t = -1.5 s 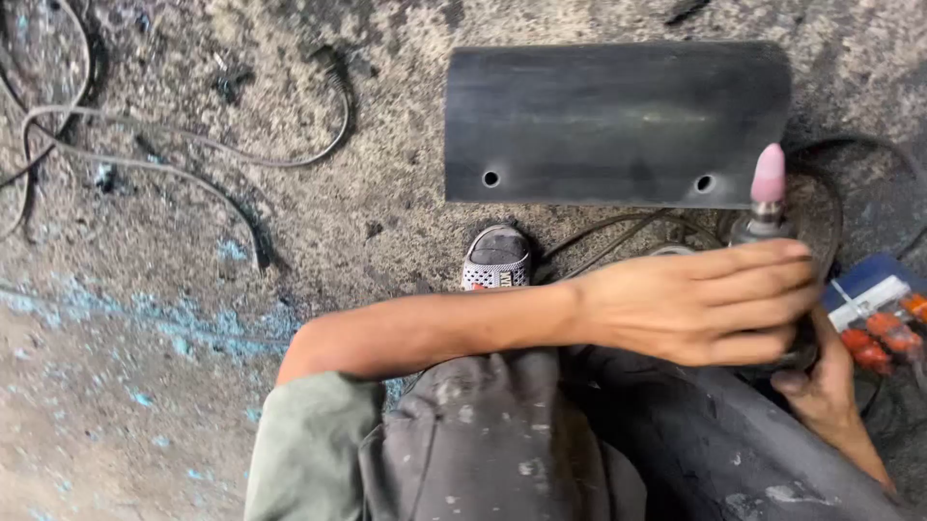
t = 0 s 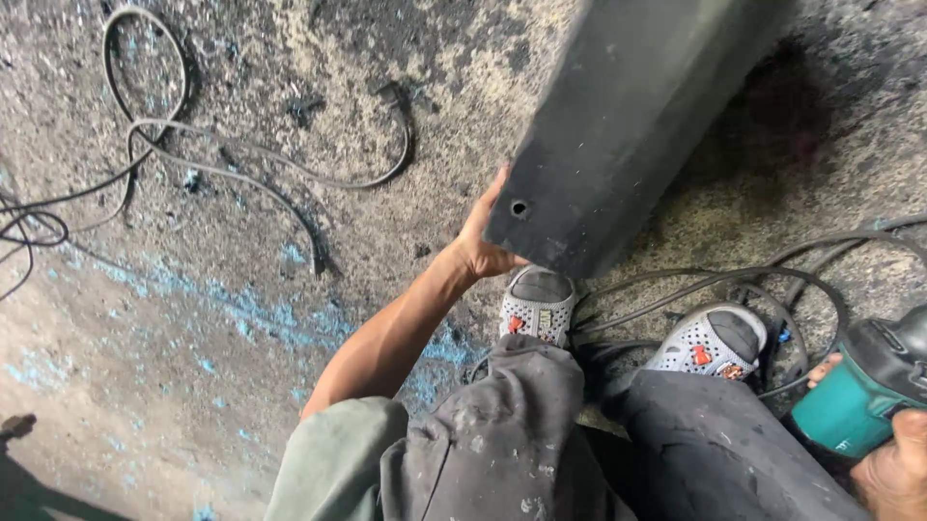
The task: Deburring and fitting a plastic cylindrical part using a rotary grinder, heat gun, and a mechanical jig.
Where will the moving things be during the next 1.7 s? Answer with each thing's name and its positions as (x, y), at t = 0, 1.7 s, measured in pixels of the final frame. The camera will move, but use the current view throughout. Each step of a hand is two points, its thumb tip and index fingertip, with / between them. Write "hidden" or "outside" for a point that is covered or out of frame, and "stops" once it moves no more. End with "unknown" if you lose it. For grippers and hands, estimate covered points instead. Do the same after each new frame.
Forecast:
black plastic cylindrical part with drilled holes: (630, 116) (643, 49)
teal rotary grinder with pink stone: (873, 379) outside
left hand: (500, 167)/(551, 191) outside
right hand: (915, 412)/(846, 364) (907, 499)/(919, 423)

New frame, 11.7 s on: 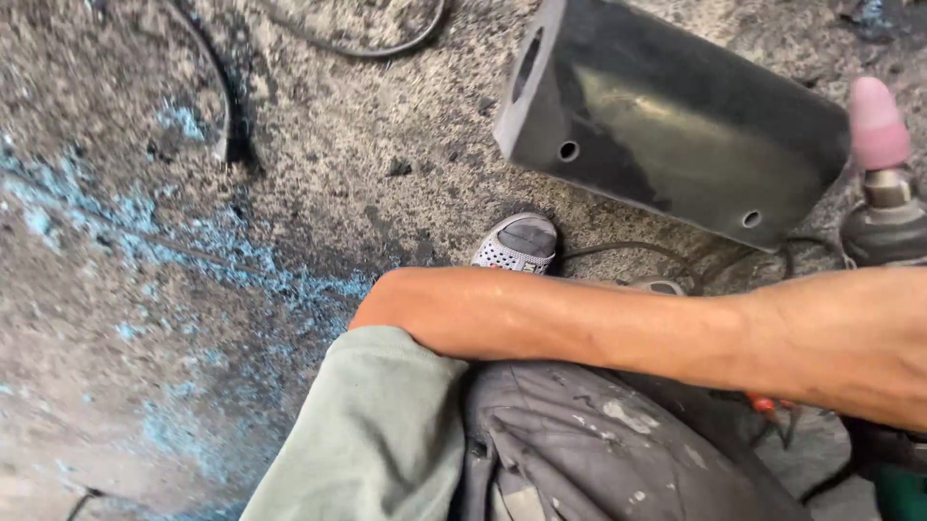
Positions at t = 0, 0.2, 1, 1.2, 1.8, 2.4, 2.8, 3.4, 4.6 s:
black plastic cylindrical part with drilled holes: (674, 123) (674, 123) (562, 85) (550, 85) (582, 134) outside hidden hidden hidden
teal rotary grinder with pink stone: hidden (896, 362) (769, 291) (763, 283) (766, 292) stops

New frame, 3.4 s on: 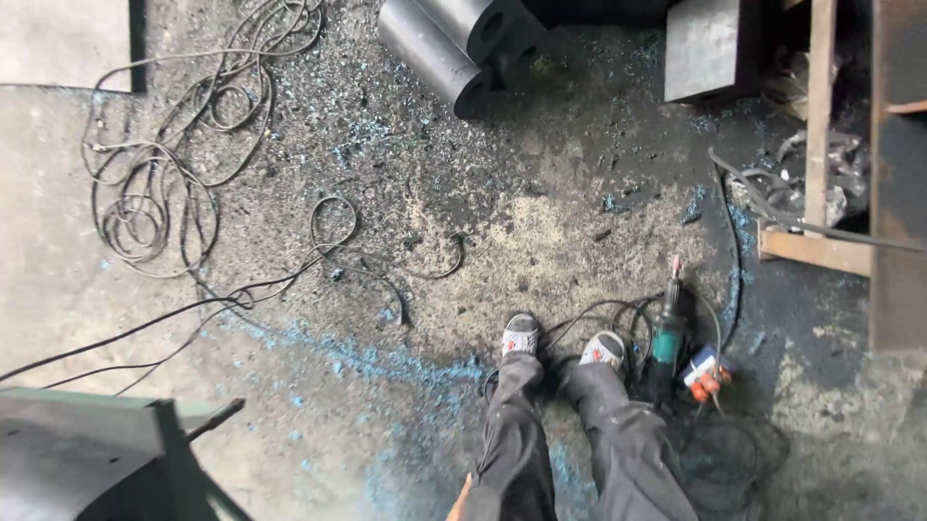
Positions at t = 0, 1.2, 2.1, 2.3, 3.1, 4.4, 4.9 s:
left hand: (471, 459)/(488, 458) outside outside outside outside unknown
right hand: (735, 507)/(742, 495) outside outside outside outside unknown

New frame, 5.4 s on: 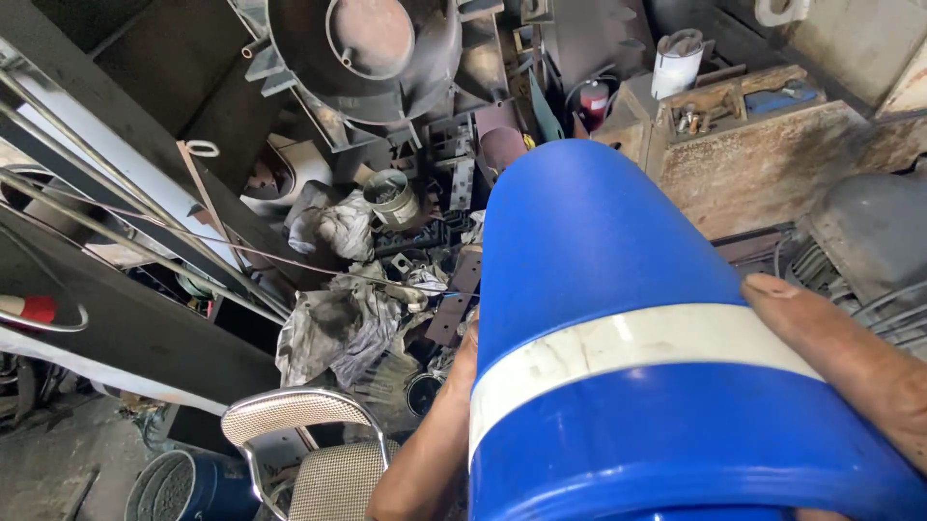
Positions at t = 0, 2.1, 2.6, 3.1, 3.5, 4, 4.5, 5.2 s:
blue water jug with white band: (630, 355) (674, 329) (679, 347) (733, 447) (701, 489) (683, 474) (674, 466) (678, 464)
left hand: (483, 336)/(536, 309) (519, 310)/(581, 272) (531, 318)/(582, 304) (611, 403)/(617, 395) (644, 466)/(643, 465) (675, 505)/(645, 476) (663, 514)/(641, 470) (647, 520)/(622, 493)

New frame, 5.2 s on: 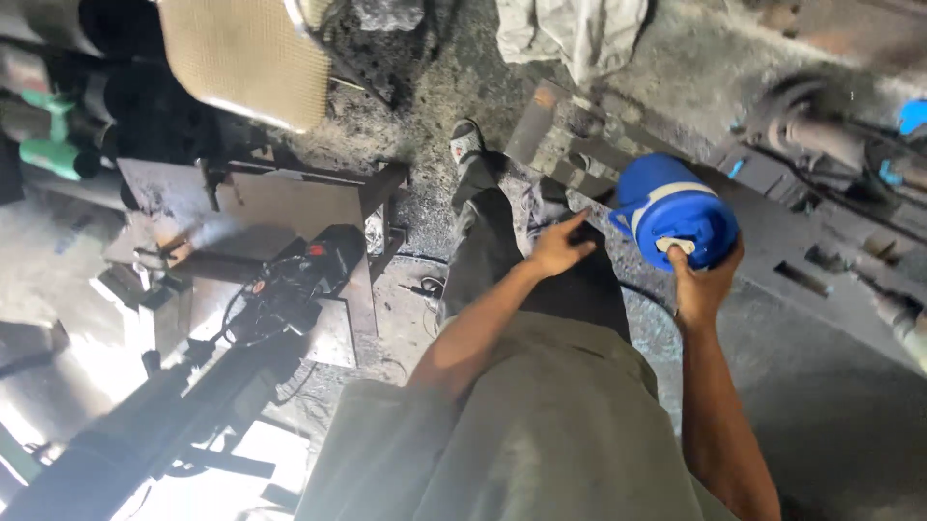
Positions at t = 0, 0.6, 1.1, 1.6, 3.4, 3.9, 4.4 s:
left hand: (592, 248)/(589, 207) (431, 321)/(435, 318) (359, 336)/(386, 342) (369, 325)/(396, 314) (306, 220)/(330, 215) unknown

